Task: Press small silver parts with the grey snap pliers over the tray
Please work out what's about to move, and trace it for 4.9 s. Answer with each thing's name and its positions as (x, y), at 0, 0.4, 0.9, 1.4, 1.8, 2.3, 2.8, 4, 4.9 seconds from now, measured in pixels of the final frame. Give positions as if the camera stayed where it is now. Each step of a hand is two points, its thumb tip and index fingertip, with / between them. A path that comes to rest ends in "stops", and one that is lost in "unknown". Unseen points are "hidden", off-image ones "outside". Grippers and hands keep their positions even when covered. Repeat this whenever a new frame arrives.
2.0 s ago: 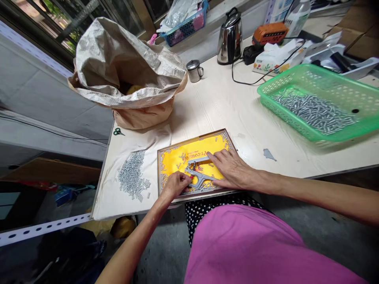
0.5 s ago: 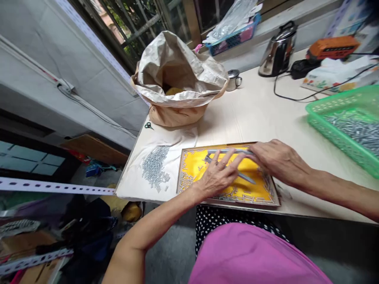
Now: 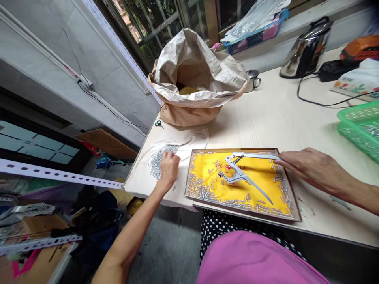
grey snap pliers: (242, 171) (240, 178) (235, 175) (237, 175) (236, 179) (237, 181) (235, 181) (240, 170) (251, 180)
left hand: (181, 159)/(182, 161) (171, 166)/(172, 169) (220, 178)/(220, 179) (222, 178)/(220, 181) (223, 181)/(219, 183) (221, 181)/(220, 184) (220, 181)/(219, 184) (241, 173)/(240, 163) (171, 169)/(172, 173)
right hand: (278, 162)/(288, 166) (272, 170)/(263, 166) (269, 161)/(256, 160) (265, 159)/(253, 157) (248, 183)/(247, 160) (245, 199)/(249, 163) (250, 193)/(248, 166) (250, 169)/(247, 166) (278, 166)/(279, 166)

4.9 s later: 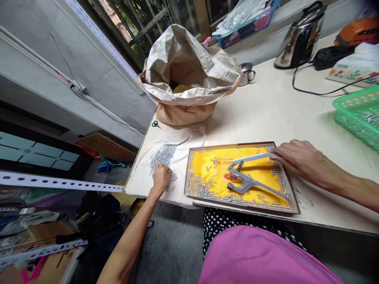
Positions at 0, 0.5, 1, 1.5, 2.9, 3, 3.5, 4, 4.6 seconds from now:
grey snap pliers: (248, 175) (242, 178) (241, 176) (239, 175) (236, 172) (236, 173) (235, 175) (237, 175) (240, 170)
left hand: (169, 169)/(170, 173) (169, 171)/(171, 174) (216, 179)/(217, 179) (222, 181)/(223, 184) (223, 182)/(221, 186) (223, 182)/(221, 186) (223, 182)/(221, 186) (234, 182)/(232, 161) (237, 174)/(236, 168)
right hand: (273, 160)/(275, 159) (265, 164)/(269, 164) (261, 160)/(263, 160) (258, 158)/(261, 159) (244, 168)/(243, 151) (244, 180)/(242, 152) (247, 184)/(242, 156) (242, 177)/(233, 160) (248, 167)/(245, 168)

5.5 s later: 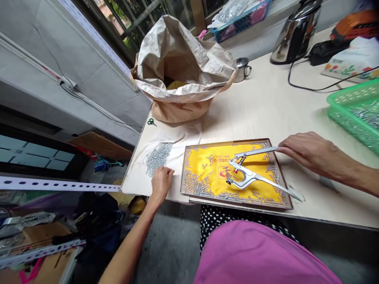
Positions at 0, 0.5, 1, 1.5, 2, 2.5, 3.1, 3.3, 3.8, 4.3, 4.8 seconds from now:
grey snap pliers: (249, 170) (242, 176) (241, 176) (242, 175) (243, 174) (243, 177) (243, 180) (241, 179) (242, 173) (239, 161) (237, 162)
left hand: (173, 170)/(172, 173) (167, 182)/(169, 182) (166, 177)/(167, 179) (222, 178)/(221, 181) (229, 181)/(224, 184) (228, 182)/(225, 185) (225, 183)/(225, 186) (225, 182)/(225, 185) (239, 176)/(242, 155) (237, 165)/(239, 150) (248, 181)/(247, 179)
right hand: (278, 151)/(281, 152) (267, 161)/(269, 161) (263, 160)/(269, 161) (259, 156)/(267, 156) (260, 155)/(265, 156) (255, 189)/(255, 157) (254, 196)/(255, 162) (258, 190)/(255, 165) (253, 170)/(239, 155) (248, 161)/(250, 159) (260, 149)/(266, 150)

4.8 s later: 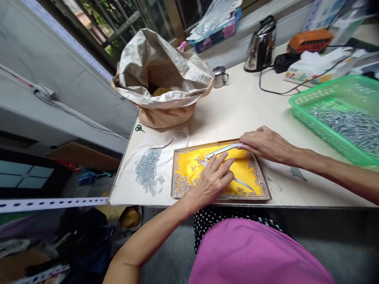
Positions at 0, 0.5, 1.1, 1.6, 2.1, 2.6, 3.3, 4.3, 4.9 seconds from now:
grey snap pliers: (221, 162) (225, 166) (219, 172) (219, 173) (217, 171) (216, 169) (214, 168) (215, 172) (215, 173)
left hand: (231, 178)/(230, 177) (157, 170)/(157, 173) (185, 172)/(186, 173) (206, 180)/(207, 183) (205, 182)/(206, 185) stops
right hand: (239, 148)/(245, 148) (246, 152)/(255, 152) (235, 154)/(244, 154) (232, 153)/(238, 153) (229, 150)/(231, 151) (223, 149)/(226, 149) (226, 145)/(226, 148) (227, 180)/(219, 155) (227, 179)/(220, 156)

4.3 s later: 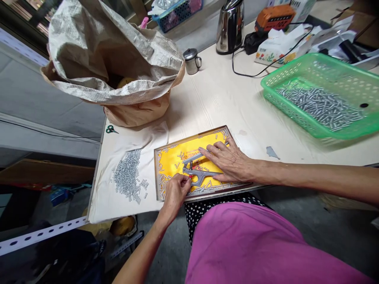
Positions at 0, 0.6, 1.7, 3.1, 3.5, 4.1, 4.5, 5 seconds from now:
grey snap pliers: (198, 168) (199, 169) (203, 160) (201, 171) stops
left hand: (189, 180)/(190, 184) (189, 179)/(190, 184) (201, 164)/(200, 155) (137, 175)/(140, 177) (134, 179)/(135, 182) (135, 177)/(136, 182) (137, 177)/(139, 178) (187, 179)/(185, 180)
right hand: (211, 174)/(200, 150) (211, 172)/(202, 150) (209, 157)/(208, 157) (214, 151)/(221, 151) (214, 151)/(220, 151) (212, 150)/(220, 151) (212, 150)/(219, 151) (209, 150)/(217, 149)

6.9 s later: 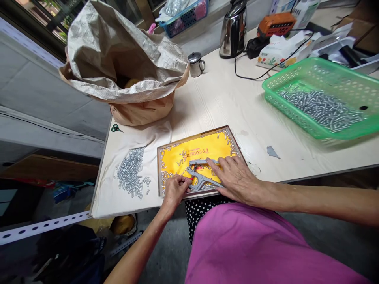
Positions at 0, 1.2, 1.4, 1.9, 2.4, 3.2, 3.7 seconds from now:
grey snap pliers: (201, 175) (205, 151) (205, 155) (206, 162) (203, 165) stops
left hand: (191, 179)/(190, 184) (210, 161)/(211, 153) (213, 168)/(218, 167) (140, 169)/(142, 170) (140, 169)/(141, 171) (186, 173)/(189, 174) (190, 173)/(191, 175)
right hand: (218, 183)/(208, 160) (214, 157)/(214, 145) (219, 140)/(221, 143) (221, 144)/(225, 145) (215, 146)/(220, 147) (212, 143)/(218, 144) (212, 143)/(219, 143)

